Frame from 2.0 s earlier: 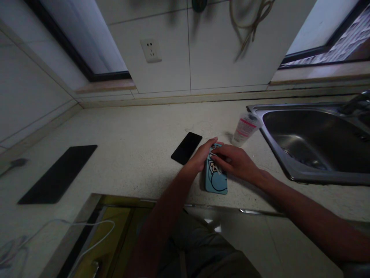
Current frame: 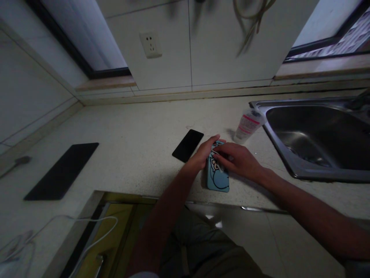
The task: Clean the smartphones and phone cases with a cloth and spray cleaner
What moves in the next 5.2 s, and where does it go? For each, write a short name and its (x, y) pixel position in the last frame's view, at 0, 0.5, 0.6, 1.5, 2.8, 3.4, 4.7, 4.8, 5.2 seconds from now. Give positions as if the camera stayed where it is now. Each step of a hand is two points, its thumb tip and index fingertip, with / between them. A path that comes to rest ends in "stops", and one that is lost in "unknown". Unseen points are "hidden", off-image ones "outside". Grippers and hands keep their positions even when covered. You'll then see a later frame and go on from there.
blue cartoon phone case: (218, 167) (219, 167) (220, 167) (218, 167) (219, 162) (219, 170) (219, 178) stops
small white wipe: (213, 153) (214, 152) (215, 151) (214, 144) (231, 136) (225, 141) (223, 150) stops
left hand: (220, 135)/(226, 142) (219, 136)/(226, 142) (219, 136)/(225, 142) (216, 133)/(219, 144) (229, 141)/(223, 132) (231, 153)/(222, 144) (202, 141)/(188, 136) (203, 144)/(188, 137) (203, 143)/(191, 138)
right hand: (215, 156)/(214, 156) (216, 154)/(215, 156) (217, 153)/(216, 155) (218, 147)/(214, 146) (239, 131)/(241, 137) (229, 134)/(230, 138) (221, 141)/(222, 143) stops

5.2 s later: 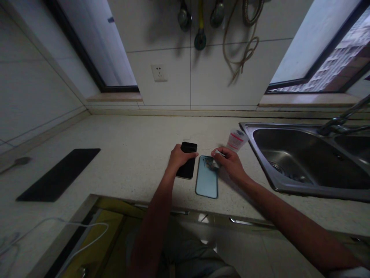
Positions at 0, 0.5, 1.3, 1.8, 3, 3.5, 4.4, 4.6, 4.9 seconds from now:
white smartphone with black screen: (187, 160) (193, 161) (197, 168) (198, 168) (198, 167) (197, 164) (201, 172) (200, 170) (196, 165)
small white wipe: (213, 162) (214, 161) hidden hidden hidden hidden (200, 154) (193, 168) (195, 176)
left hand: (198, 155)/(187, 149) (191, 146)/(200, 148) (183, 146)/(202, 149) (185, 146)/(205, 150) (181, 146)/(196, 144) (185, 146)/(204, 149) (193, 145)/(212, 154) (190, 145)/(207, 151) (185, 144)/(206, 152)
right hand: (212, 153)/(213, 155) (212, 154)/(214, 152) (189, 166)/(181, 156) (195, 173)/(188, 155) (182, 176)/(180, 151) (201, 172)/(192, 159) (204, 156)/(199, 154) (197, 174)/(191, 173) (197, 188)/(194, 189)

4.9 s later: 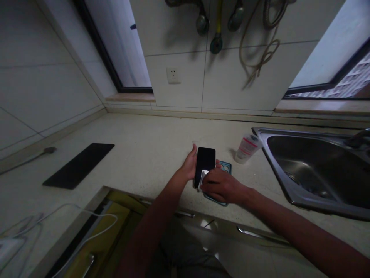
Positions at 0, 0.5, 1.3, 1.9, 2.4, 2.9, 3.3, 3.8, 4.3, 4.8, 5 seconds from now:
small white wipe: (203, 178) (209, 168) (209, 168) (206, 173) (202, 183) (202, 176) stops
left hand: (194, 145)/(215, 155) (204, 150)/(213, 158) (208, 151)/(203, 150) (215, 155)/(203, 146) (201, 148)/(200, 147) (204, 153)/(212, 151) (200, 153)/(212, 149) (201, 154)/(212, 149) (202, 146)/(213, 151) stops
right hand: (205, 191)/(202, 192) (213, 171)/(208, 170) (213, 172)/(208, 170) (211, 179)/(203, 176) (207, 193)/(201, 191) (207, 186)/(201, 184) stops

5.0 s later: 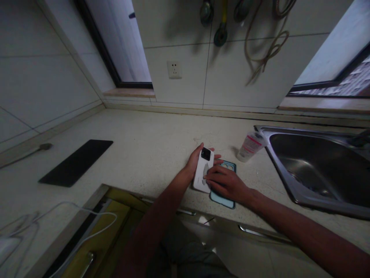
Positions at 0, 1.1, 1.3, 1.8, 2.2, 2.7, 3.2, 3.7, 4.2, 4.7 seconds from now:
small white wipe: (205, 174) (206, 173) (208, 168) (215, 154) (217, 149) (202, 147) (200, 151) (208, 147) (203, 153) (198, 163)
right hand: (209, 182)/(203, 180) (209, 179)/(204, 178) (210, 174)/(206, 172) (216, 160)/(212, 159) (218, 153)/(213, 151) (210, 155)/(200, 150) (204, 164)/(197, 162) (213, 156)/(206, 153) (206, 164)/(200, 163) (202, 173)/(196, 172)

